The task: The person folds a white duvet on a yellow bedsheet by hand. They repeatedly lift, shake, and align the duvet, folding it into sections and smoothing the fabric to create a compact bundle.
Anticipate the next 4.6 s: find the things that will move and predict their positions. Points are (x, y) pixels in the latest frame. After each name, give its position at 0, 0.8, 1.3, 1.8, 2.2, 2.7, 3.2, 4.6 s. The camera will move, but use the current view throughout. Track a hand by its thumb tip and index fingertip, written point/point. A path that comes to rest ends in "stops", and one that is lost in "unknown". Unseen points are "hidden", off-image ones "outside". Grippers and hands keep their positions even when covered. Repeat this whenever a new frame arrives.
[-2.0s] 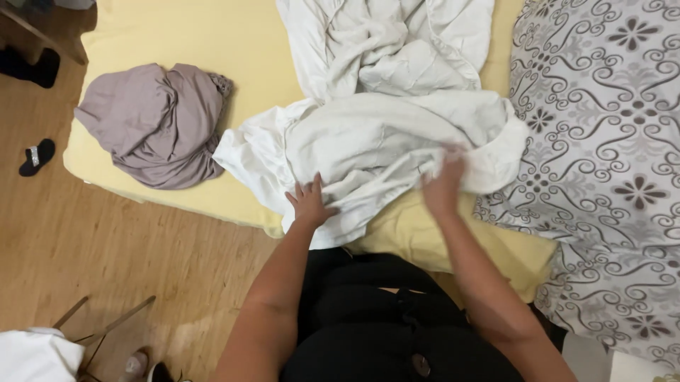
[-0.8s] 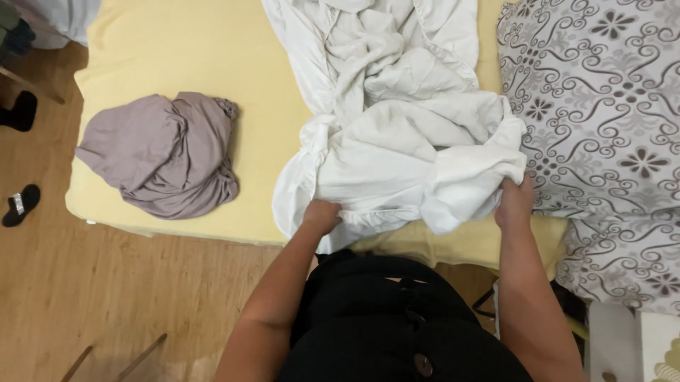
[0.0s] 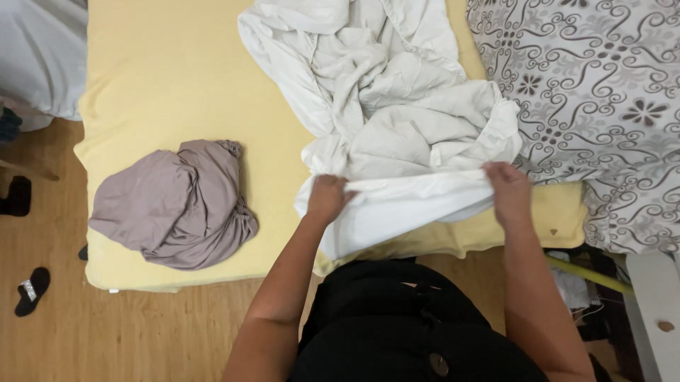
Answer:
white fitted duvet sheet: (391, 119) (397, 123) (400, 129) (393, 138) (390, 152) (379, 143) (388, 127) (385, 112)
left hand: (358, 193)/(346, 183) (366, 185)/(363, 183) (349, 189)/(343, 175) (378, 242)/(381, 236) (324, 216)/(314, 212) (359, 186)/(341, 179) (358, 207)/(363, 203) (321, 197)/(320, 178)
right hand: (480, 172)/(475, 171) (403, 207)/(396, 197) (401, 199)/(397, 184) (381, 193)/(350, 188) (417, 211)/(411, 189) (416, 208)/(402, 188) (355, 157)/(345, 135) (366, 133)/(365, 124)

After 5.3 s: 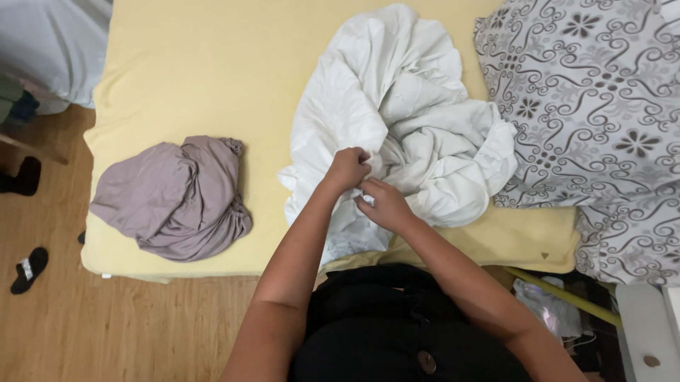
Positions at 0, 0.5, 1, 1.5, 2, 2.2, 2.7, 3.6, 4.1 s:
white fitted duvet sheet: (393, 133) (383, 135) (376, 135) (381, 141) (397, 138) (391, 139) (397, 143) (387, 145) (369, 140)
left hand: (367, 170)/(365, 164) (357, 135)/(363, 124) (361, 143)/(368, 138) (341, 178)/(349, 168) (361, 196)/(356, 191) (296, 121)/(293, 125) (349, 173)/(341, 173) (354, 183)/(359, 170) (340, 161)/(347, 149)
right hand: (357, 200)/(356, 188) (360, 157)/(357, 143) (363, 146)/(359, 124) (434, 117)/(444, 114) (480, 104)/(490, 111) (508, 96)/(513, 106) (463, 136)/(468, 136) (380, 184)/(387, 177) (394, 165)/(404, 159)

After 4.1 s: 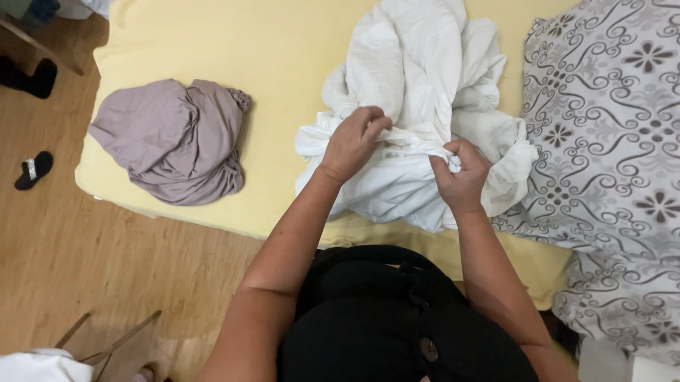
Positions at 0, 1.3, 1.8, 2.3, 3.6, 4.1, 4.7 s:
white fitted duvet sheet: (416, 122) (431, 128) (447, 138) (433, 132) (430, 129) (432, 129) (416, 129)
left hand: (381, 138)/(393, 126) (356, 148)/(341, 147) (331, 105)/(324, 99) (407, 187)/(421, 147) (400, 190)/(412, 151) (363, 128)/(363, 115) (271, 97)/(279, 102)
right hand: (435, 154)/(447, 150) (543, 147)/(542, 156) (530, 159)/(533, 165) (410, 175)/(421, 163) (401, 171)/(397, 155) (406, 180)/(412, 166) (499, 144)/(493, 134)

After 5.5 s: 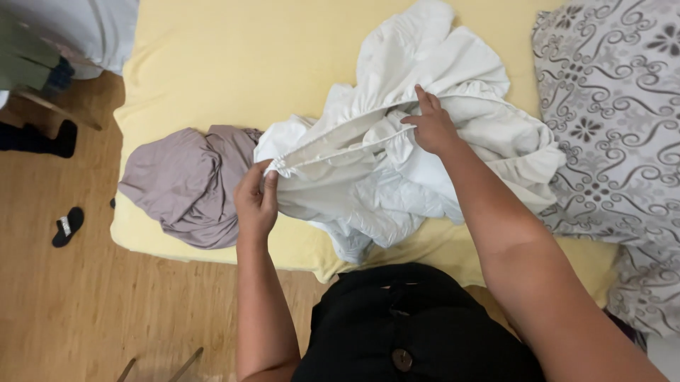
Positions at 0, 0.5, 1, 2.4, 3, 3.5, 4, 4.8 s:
white fitted duvet sheet: (409, 138) (393, 141) (405, 150) (390, 152) (401, 145) (393, 154) (376, 49) (359, 101)
left hand: (273, 169)/(273, 163) (264, 155)/(259, 148) (278, 123)/(276, 113) (309, 142)/(300, 149) (296, 127)/(292, 131) (346, 176)/(339, 173) (230, 76)/(219, 47) (282, 91)/(288, 79)
right hand: (422, 130)/(403, 124) (467, 91)/(461, 80) (485, 144)/(483, 121) (432, 189)/(429, 164) (488, 173)/(518, 126) (481, 177)/(476, 175) unknown

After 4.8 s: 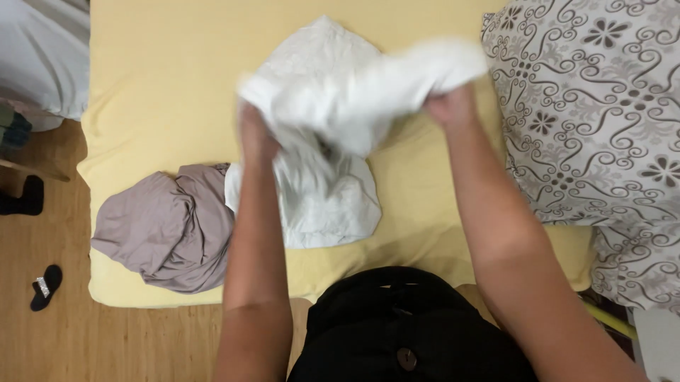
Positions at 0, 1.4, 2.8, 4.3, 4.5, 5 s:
white fitted duvet sheet: (331, 125) (387, 131) (392, 140) (403, 131) (414, 133) (410, 137)
left hand: (256, 125)/(261, 113) (345, 205)/(332, 183) (336, 190)/(333, 169) (385, 206)/(370, 178) (404, 206)/(401, 175) (394, 219)/(390, 216)
right hand: (455, 60)/(435, 54) (512, 152)/(515, 137) (496, 150)/(489, 136) (431, 190)/(431, 174) (407, 202)/(401, 181) (424, 211)/(417, 187)

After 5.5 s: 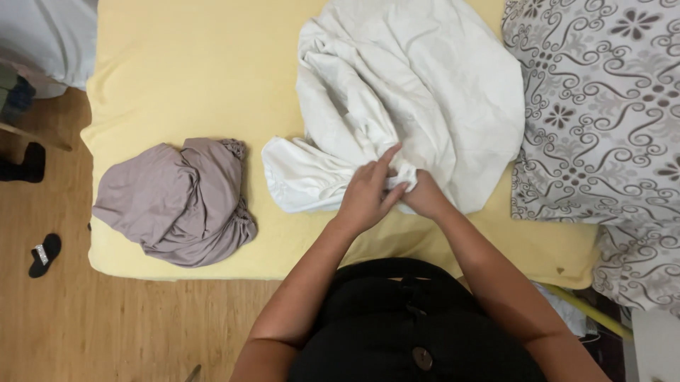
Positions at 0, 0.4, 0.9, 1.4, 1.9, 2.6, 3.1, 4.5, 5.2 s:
white fitted duvet sheet: (404, 111) (448, 122) (452, 97) (388, 92) (382, 96) (385, 98) (402, 96) (411, 90) (496, 85)
left hand: (400, 182)/(389, 142) (326, 165)/(331, 181) (300, 40)/(320, 24) (267, 151)/(255, 149) (370, 160)/(367, 137) (383, 163)/(375, 149) (335, 172)/(329, 161) (294, 139)/(286, 127) (498, 146)/(529, 100)
right hand: (391, 187)/(391, 172) (590, 151)/(579, 142) (609, 139)/(593, 123) (421, 163)/(425, 149) (387, 173)/(396, 136) (380, 179)/(382, 142) (433, 150)/(430, 143) (424, 139)/(414, 143) (523, 165)/(515, 156)

